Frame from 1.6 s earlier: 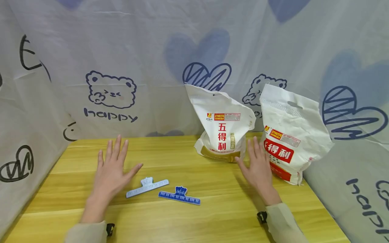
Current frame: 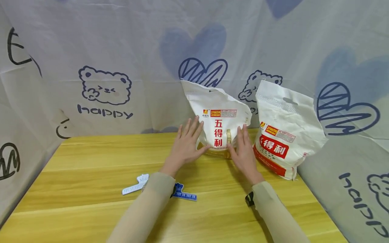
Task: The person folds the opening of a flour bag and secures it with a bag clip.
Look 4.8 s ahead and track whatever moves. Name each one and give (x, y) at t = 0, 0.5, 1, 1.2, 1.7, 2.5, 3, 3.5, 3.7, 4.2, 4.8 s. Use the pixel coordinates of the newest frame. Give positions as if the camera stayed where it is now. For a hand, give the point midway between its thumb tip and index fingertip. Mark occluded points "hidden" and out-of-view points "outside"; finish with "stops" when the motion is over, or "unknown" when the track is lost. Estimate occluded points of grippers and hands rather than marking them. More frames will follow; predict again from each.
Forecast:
white flour bag with gold base: (218, 124) (218, 123) (218, 123) (218, 124) (204, 124) (174, 123) (153, 123) (133, 123) (126, 123) (112, 124) (111, 124)
left hand: (204, 132) (206, 129) (207, 129) (206, 130) (192, 129) (164, 131) (144, 131) (125, 132) (118, 133) (105, 134) (103, 134)
right hand: (230, 134) (229, 133) (229, 133) (228, 134) (215, 133) (188, 132) (169, 132) (153, 131) (146, 131) (135, 132) (139, 130)

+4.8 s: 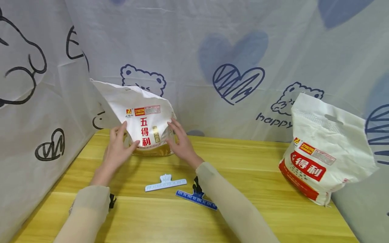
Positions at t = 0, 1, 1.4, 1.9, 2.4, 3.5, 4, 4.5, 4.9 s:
left hand: (134, 129) (139, 94) (146, 94) (146, 97) (143, 98) stops
right hand: (168, 130) (173, 108) (171, 106) (170, 107) (170, 109) (164, 116) (169, 114) stops

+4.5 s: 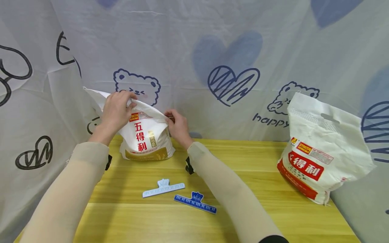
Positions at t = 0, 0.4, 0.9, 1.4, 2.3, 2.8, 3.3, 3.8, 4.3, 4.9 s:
light blue bag clip: (163, 189) (163, 189) (163, 189) (163, 189) (162, 189) (162, 189) (161, 188) (154, 171) (152, 140) (156, 114)
right hand: (166, 116) (166, 117) (164, 122) (160, 149) (162, 180) (162, 181) (160, 181) (157, 166) (158, 140) (162, 117)

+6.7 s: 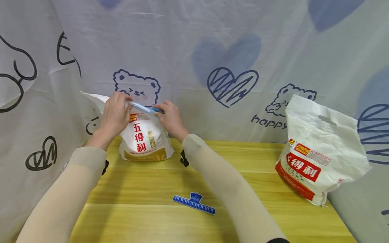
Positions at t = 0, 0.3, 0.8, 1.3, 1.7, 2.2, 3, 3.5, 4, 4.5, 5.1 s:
light blue bag clip: (146, 109) (147, 109) (153, 113) stops
left hand: (133, 104) (133, 105) (135, 105) (150, 112) (171, 120) (201, 128) (244, 135) (266, 143) (282, 147) (288, 148) (286, 149)
right hand: (154, 111) (158, 109) (170, 110) (196, 116) (227, 124) (276, 140) (323, 163) (330, 165) (330, 164) (329, 165) (328, 167)

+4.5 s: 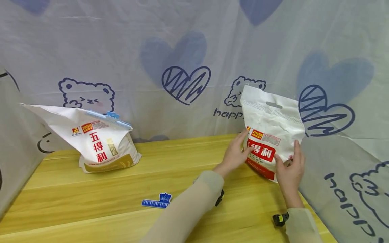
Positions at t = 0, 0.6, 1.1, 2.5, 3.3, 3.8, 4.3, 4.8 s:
white flour bag with red label: (271, 133) (270, 135) (263, 134) (200, 127) (174, 127) (168, 126) stops
left hand: (246, 136) (245, 138) (240, 137) (189, 136) (164, 138) (157, 139) (153, 126) (161, 100)
right hand: (280, 146) (280, 148) (277, 148) (221, 131) (196, 128) (190, 127) (196, 121) (196, 112)

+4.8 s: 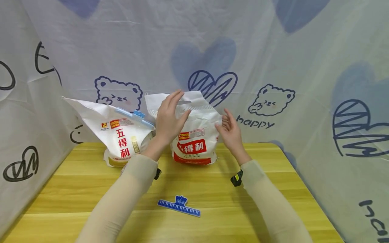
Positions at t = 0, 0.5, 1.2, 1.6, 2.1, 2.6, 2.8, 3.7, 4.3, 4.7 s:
left hand: (186, 102) (194, 100) (192, 102) (187, 108) (182, 111) (189, 112) (188, 109) (187, 111) stops
right hand: (218, 117) (214, 118) (215, 120) (214, 123) (210, 128) (210, 126) (210, 125) (210, 125) (211, 132) (200, 149)

